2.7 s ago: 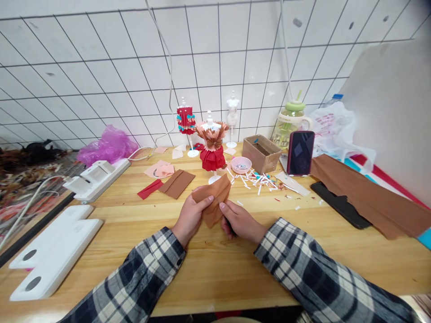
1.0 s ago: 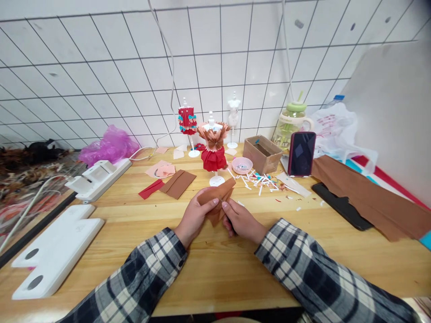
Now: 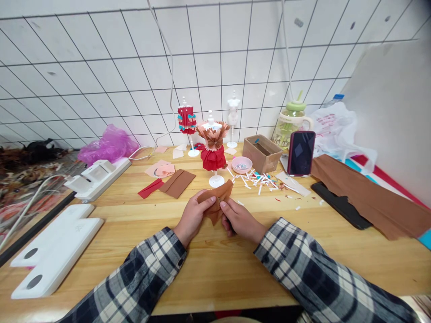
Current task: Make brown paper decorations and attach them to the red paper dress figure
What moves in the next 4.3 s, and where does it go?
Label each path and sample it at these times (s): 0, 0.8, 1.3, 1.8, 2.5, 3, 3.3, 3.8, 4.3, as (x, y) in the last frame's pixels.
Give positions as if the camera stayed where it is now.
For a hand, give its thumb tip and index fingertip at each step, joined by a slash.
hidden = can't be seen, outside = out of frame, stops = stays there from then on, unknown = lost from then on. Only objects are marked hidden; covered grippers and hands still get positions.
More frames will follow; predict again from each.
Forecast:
black thread snips: (229, 223) (229, 222) (228, 221) (228, 220) (228, 213) (228, 210) (227, 209) (227, 208) hidden
right hand: (219, 202)/(223, 212) (221, 201)/(222, 210) (221, 201)/(223, 210) (221, 201)/(224, 211) (223, 198)/(221, 209) (224, 197)/(222, 208) (223, 197)/(223, 208) (223, 197)/(224, 208) (226, 195)/(224, 203)

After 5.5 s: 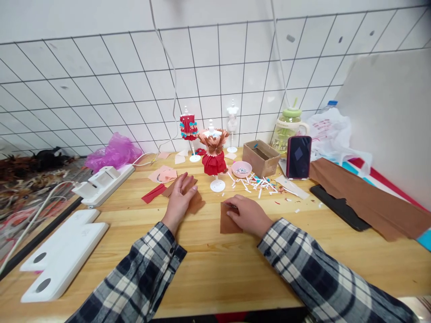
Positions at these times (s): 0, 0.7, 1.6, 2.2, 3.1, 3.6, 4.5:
narrow brown paper piece: (196, 203) (208, 193) stops
black thread snips: (233, 207) (242, 199) (244, 197) (245, 196) (245, 196) (248, 194) (261, 197)
stack of brown paper pieces: (176, 187) (182, 185) (184, 187) (185, 184) (163, 180) stops
red paper piece: (154, 193) (154, 193) (168, 188) (167, 184) (166, 192) stops
thin white tape roll: hidden hidden hidden hidden (185, 189) (182, 186) (218, 199)
left hand: (195, 186)/(187, 173) (183, 188)/(184, 183) (165, 185)/(164, 184) (175, 182)/(175, 183) (161, 184)/(156, 180) (184, 187)/(184, 189) (221, 214)/(228, 205)
right hand: (228, 214)/(222, 203) (236, 197)/(231, 195) (239, 199)/(234, 198) (239, 199)/(235, 198) (238, 197)/(235, 197) (245, 198)/(242, 190) (227, 207)/(229, 199)

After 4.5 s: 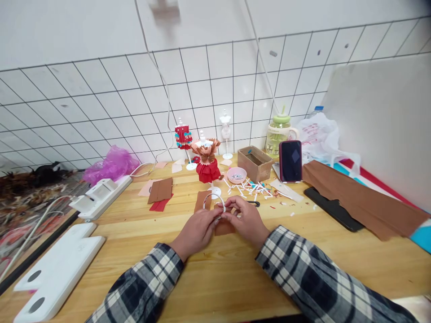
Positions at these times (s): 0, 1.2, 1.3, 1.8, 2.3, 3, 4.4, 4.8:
thin white tape roll: (213, 206) (217, 216) (218, 215) (223, 206) (217, 207) (213, 205) (223, 216) (226, 216)
left hand: (217, 222)/(223, 212) (211, 224)/(214, 232) (210, 223)/(212, 232) (215, 225)/(221, 219) (218, 225)/(220, 227) (215, 222)/(219, 222) (209, 224)/(210, 232) (213, 225)/(218, 232)
right hand: (222, 215)/(224, 207) (228, 209)/(225, 208) (229, 206)/(227, 206) (233, 197)/(233, 201) (225, 212)/(226, 202) (220, 221)/(219, 211) (234, 197)/(235, 213) (236, 195)/(241, 212)

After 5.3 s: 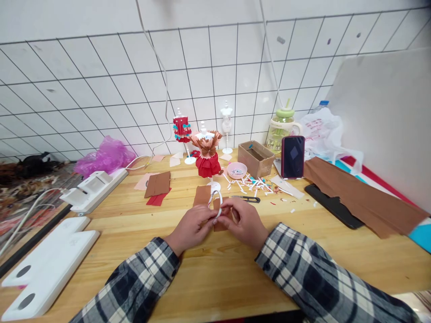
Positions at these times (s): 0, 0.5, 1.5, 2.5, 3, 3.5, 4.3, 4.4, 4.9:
thin white tape roll: (215, 205) (213, 201) (208, 204) (204, 198) (204, 207) (175, 195) stops
short white tape strip: hidden hidden hidden hidden hidden (226, 201) (217, 212) (216, 211) (215, 206)
left hand: (216, 220)/(222, 217) (217, 218)/(220, 216) (216, 219)/(221, 213) (207, 209)/(207, 213) (211, 215)/(209, 220) (188, 198)/(186, 201) (216, 217)/(216, 223) (213, 213)/(216, 217) (214, 215)/(220, 210)
right hand: (220, 215)/(221, 207) (220, 211)/(222, 208) (220, 211)/(221, 210) (233, 199)/(233, 187) (216, 214)/(215, 215) (225, 203)/(220, 205) (220, 214)/(219, 209) (223, 208)/(220, 201) (218, 210)/(217, 210)

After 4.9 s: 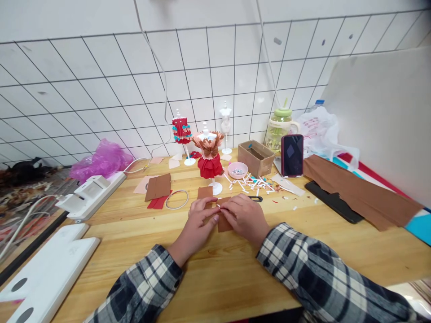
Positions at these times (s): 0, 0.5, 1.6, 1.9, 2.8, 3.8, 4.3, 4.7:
short white tape strip: (218, 207) (218, 212) (219, 205) (217, 211) (226, 208) (217, 217) (231, 204) hidden
left hand: (218, 216)/(224, 211) (217, 213)/(219, 216) (214, 212)/(219, 215) (217, 214)/(220, 216) (218, 222)/(217, 231) (217, 221)/(212, 231) (212, 213)/(218, 209) (245, 214)/(245, 207)
right hand: (222, 210)/(220, 211) (221, 213)/(220, 216) (222, 213)/(217, 213) (221, 214)/(220, 215) (237, 200)/(236, 201) (222, 219)/(218, 216) (238, 203)/(234, 204) (252, 198)/(252, 194)

